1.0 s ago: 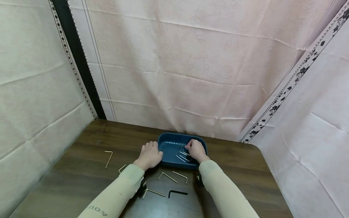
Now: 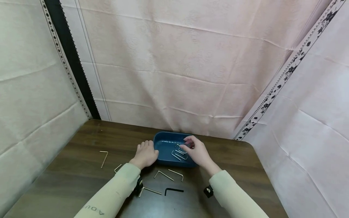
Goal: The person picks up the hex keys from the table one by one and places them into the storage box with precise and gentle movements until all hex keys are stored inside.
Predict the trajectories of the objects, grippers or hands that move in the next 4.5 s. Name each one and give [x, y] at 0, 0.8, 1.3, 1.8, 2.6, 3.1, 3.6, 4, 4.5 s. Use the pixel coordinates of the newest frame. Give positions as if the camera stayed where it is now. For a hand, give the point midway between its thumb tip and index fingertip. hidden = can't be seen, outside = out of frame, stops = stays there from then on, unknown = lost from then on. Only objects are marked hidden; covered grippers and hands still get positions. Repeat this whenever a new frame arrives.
gold hex key: [176, 173] [176, 173] [176, 173] [176, 173] [177, 178] [177, 178] [178, 173] [178, 166] [180, 152]
right hand: [181, 144] [183, 169] [180, 176] [179, 176] [179, 180] [180, 180] [180, 174] [182, 168] [182, 155]

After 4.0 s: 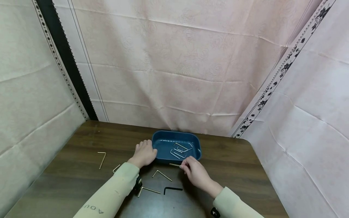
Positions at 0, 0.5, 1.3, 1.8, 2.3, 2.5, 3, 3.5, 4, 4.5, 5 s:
gold hex key: [177, 165] [178, 151] [170, 146] stops
right hand: [180, 167] [180, 154] [174, 148] [173, 150] [171, 145] [172, 144] [176, 151] [175, 168] [173, 183] [171, 189] [171, 189]

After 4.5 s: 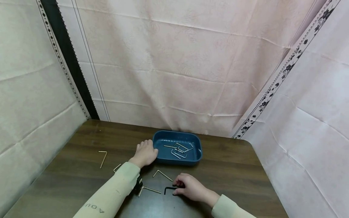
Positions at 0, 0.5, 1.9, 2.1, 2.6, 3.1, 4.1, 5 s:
black hex key: [172, 188] [172, 188] [184, 151] [184, 147] [174, 142] [169, 147] [170, 152] [169, 155]
right hand: [172, 189] [171, 189] [187, 155] [186, 151] [175, 145] [169, 149] [169, 149] [175, 156]

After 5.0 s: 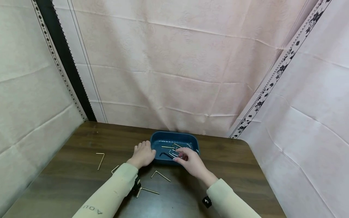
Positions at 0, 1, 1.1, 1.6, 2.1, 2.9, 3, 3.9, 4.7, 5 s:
gold hex key: [161, 174] [161, 174] [161, 175] [165, 181] [164, 182] [173, 168] [175, 163] [181, 152] [180, 149] [176, 146]
right hand: [173, 156] [162, 178] [163, 177] [168, 183] [166, 183] [174, 169] [176, 166] [183, 154] [181, 151] [177, 148]

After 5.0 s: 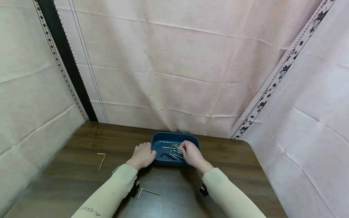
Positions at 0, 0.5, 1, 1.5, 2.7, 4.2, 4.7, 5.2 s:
gold hex key: [177, 147] [172, 147] [169, 149] [168, 151] stops
left hand: [151, 149] [151, 149] [152, 149] [152, 149] [151, 151] [147, 184] [149, 189] [146, 190]
right hand: [178, 149] [173, 148] [171, 151] [170, 150] [199, 150] stops

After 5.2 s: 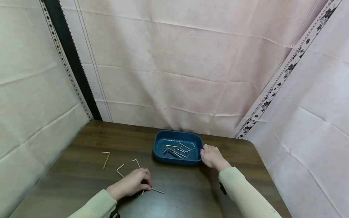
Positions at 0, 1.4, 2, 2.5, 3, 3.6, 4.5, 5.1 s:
long gold hex key: [154, 190] [154, 157] [165, 142] [167, 145] [166, 150] stops
left hand: [150, 188] [150, 159] [161, 143] [163, 146] [164, 148] [157, 150] [137, 160] [137, 161]

